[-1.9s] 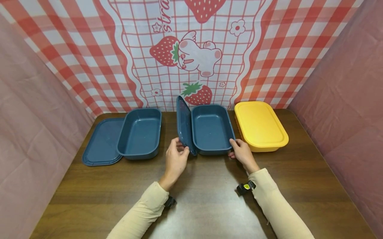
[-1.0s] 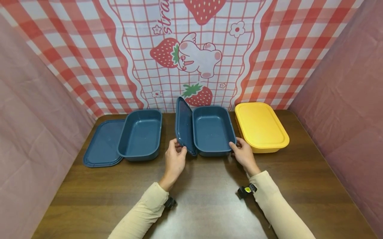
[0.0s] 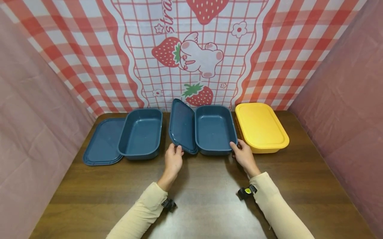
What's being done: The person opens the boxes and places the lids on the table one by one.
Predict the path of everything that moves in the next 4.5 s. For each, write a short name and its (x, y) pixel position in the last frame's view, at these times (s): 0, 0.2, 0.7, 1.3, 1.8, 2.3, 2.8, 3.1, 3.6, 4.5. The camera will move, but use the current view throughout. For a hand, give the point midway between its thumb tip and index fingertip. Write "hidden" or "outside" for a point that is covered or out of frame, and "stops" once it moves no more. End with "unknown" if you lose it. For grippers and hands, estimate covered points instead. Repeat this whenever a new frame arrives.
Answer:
blue plastic lid: (183, 126) (182, 127) (179, 128) (179, 129) (179, 130) (180, 130) (179, 132) stops
left hand: (184, 144) (183, 145) (180, 147) (179, 148) (178, 150) (179, 151) (178, 153) (177, 153) (179, 153) (181, 156)

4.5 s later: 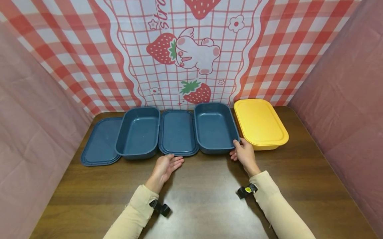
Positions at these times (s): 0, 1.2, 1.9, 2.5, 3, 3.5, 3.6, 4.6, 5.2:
left hand: (179, 154) (181, 156) (182, 152) (184, 148) (189, 143) (193, 141) (193, 141) (199, 135) (206, 135)
right hand: (237, 139) (237, 140) (236, 138) (235, 139) (235, 140) (238, 140) (238, 140) (243, 140) (247, 140)

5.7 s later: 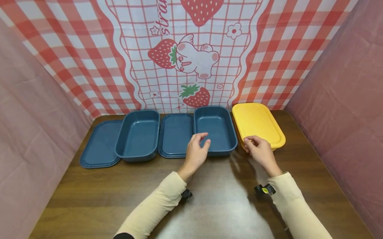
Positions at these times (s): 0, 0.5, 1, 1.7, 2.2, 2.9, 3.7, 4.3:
left hand: (212, 136) (221, 135) (229, 137) (242, 142) (246, 148) (249, 151) stops
right hand: (247, 140) (249, 137) (253, 135) (257, 133) (260, 134) (271, 134) (283, 134) (283, 136)

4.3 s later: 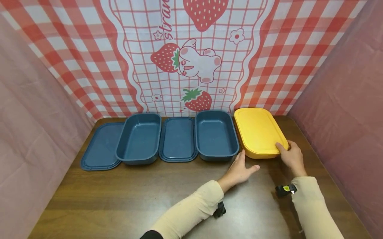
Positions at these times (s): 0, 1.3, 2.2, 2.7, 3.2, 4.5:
left hand: (254, 156) (251, 146) stops

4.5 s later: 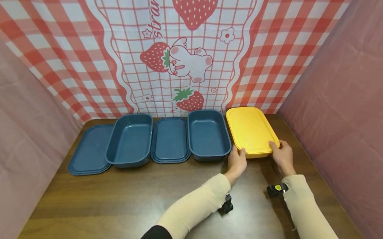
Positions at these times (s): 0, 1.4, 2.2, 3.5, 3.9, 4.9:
right hand: (277, 140) (275, 148) (275, 148) (257, 158) (253, 159) (252, 159)

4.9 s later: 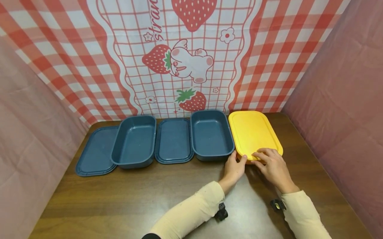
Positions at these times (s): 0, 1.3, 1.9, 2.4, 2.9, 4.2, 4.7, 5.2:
yellow plastic lid: (255, 135) (256, 135) (256, 133) (257, 133) (257, 130) (257, 125) stops
right hand: (256, 158) (255, 157) (257, 156) (258, 154) (261, 151) (264, 146) stops

